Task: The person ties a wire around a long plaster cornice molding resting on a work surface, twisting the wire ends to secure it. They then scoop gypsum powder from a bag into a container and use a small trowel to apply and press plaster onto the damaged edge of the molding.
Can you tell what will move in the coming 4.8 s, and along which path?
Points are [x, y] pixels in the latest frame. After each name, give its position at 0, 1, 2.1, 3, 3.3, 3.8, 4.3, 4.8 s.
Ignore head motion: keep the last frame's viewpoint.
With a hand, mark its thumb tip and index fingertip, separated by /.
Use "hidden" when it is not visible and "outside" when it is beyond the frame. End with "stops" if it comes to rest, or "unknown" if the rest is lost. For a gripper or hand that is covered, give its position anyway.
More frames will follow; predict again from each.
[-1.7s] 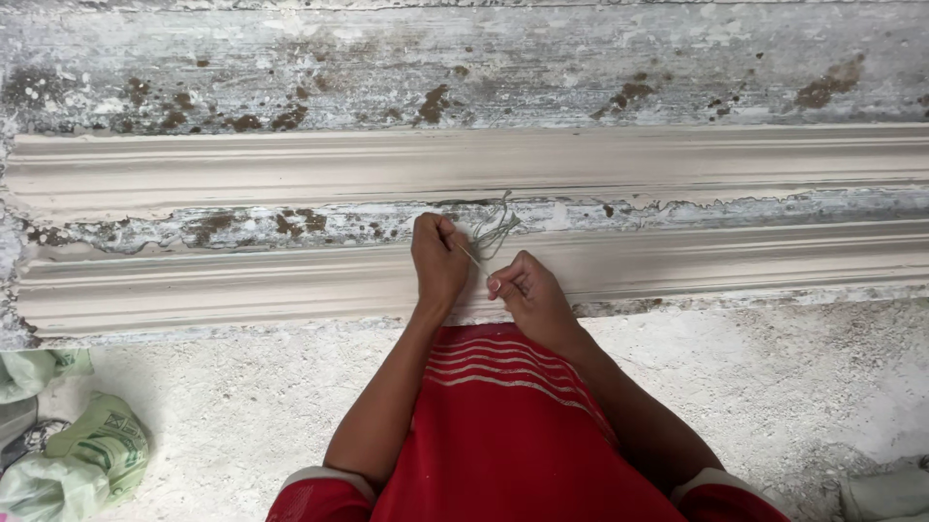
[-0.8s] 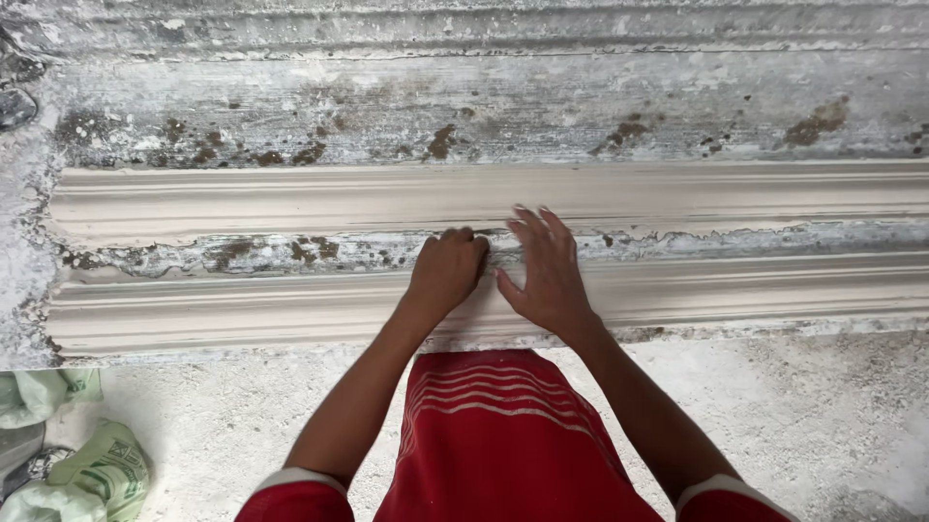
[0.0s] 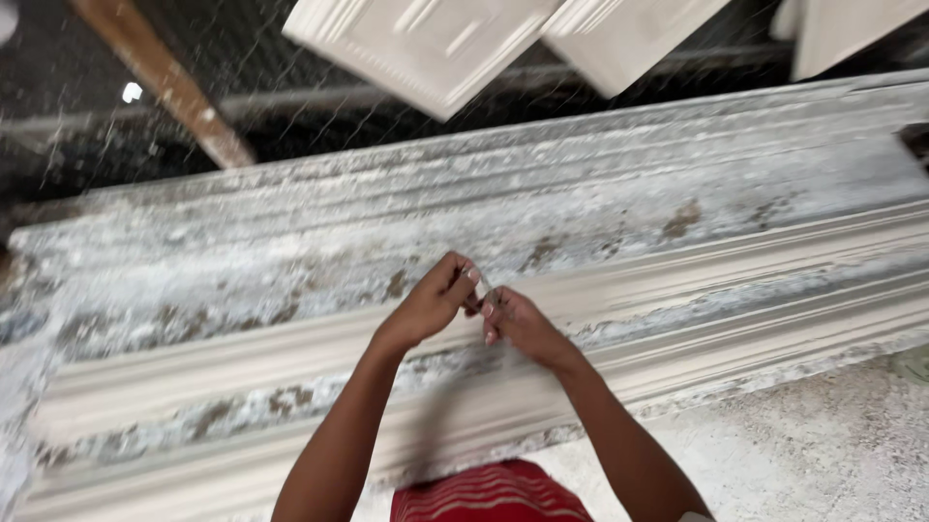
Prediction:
bundle of thin wire ties: [480, 290] outside hidden hidden hidden hidden hidden hidden
plaster-covered rectangular scraper: hidden hidden outside outside outside outside [6, 373] [6, 373]
flat blue profile scraper: hidden hidden outside outside outside outside outside [1, 347]
left hand: [474, 275]/[473, 277] [486, 295]/[472, 270] [64, 519]/[52, 506] outside outside outside [13, 370]/[10, 352] [17, 491]/[31, 470]
right hand: [487, 304]/[484, 310] outside [268, 453]/[265, 448] outside outside [61, 426]/[62, 396] [55, 415]/[72, 411] outside

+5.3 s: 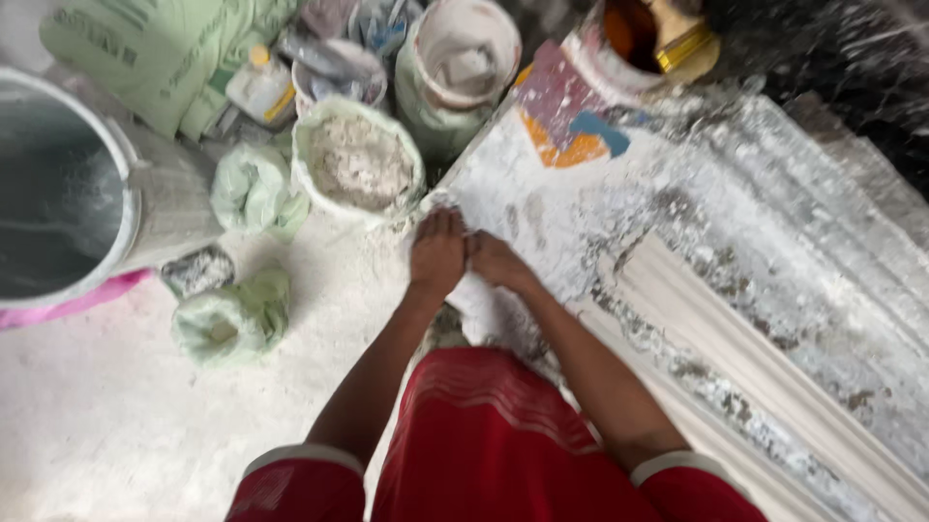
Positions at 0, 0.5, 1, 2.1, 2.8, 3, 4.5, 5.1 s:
putty knife with purple and yellow handle: [449, 215] [449, 186] [504, 256] [519, 258] [519, 347] [518, 346] [549, 339] [560, 331]
left hand: [471, 238]/[459, 208] [457, 202]/[444, 167] [506, 269]/[483, 226] [504, 277]/[507, 243] [488, 366]/[496, 342] [483, 363]/[493, 339] [521, 354]/[528, 337] [534, 332]/[533, 323]
right hand: [459, 230]/[466, 249] [463, 218]/[457, 195] [510, 274]/[521, 258] [569, 351]/[567, 342] [566, 316]/[550, 332] [568, 313]/[552, 328] [570, 334]/[575, 340] [575, 341]/[576, 351]

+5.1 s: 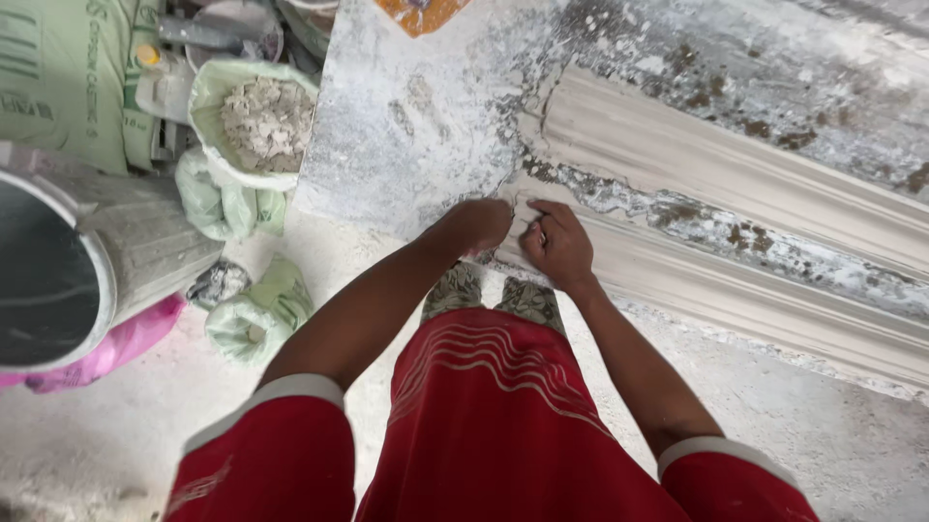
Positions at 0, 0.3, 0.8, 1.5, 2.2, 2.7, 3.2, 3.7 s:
putty knife with purple and yellow handle: [510, 219] [514, 213] [496, 187] [464, 247] [472, 223] [480, 199] [491, 182] [528, 195]
left hand: [501, 230]/[500, 222] [511, 245]/[506, 236] [490, 214]/[490, 186] [441, 293]/[455, 264] [447, 260]/[462, 237] [453, 220]/[474, 203] [463, 194]/[485, 183] [514, 228]/[517, 226]
right hand: [536, 224]/[541, 234] [537, 221]/[540, 227] [537, 218]/[540, 224] [539, 215]/[541, 222] [539, 215]/[541, 216] [540, 213]/[540, 209] [536, 211]/[539, 212] [602, 242]/[597, 223]

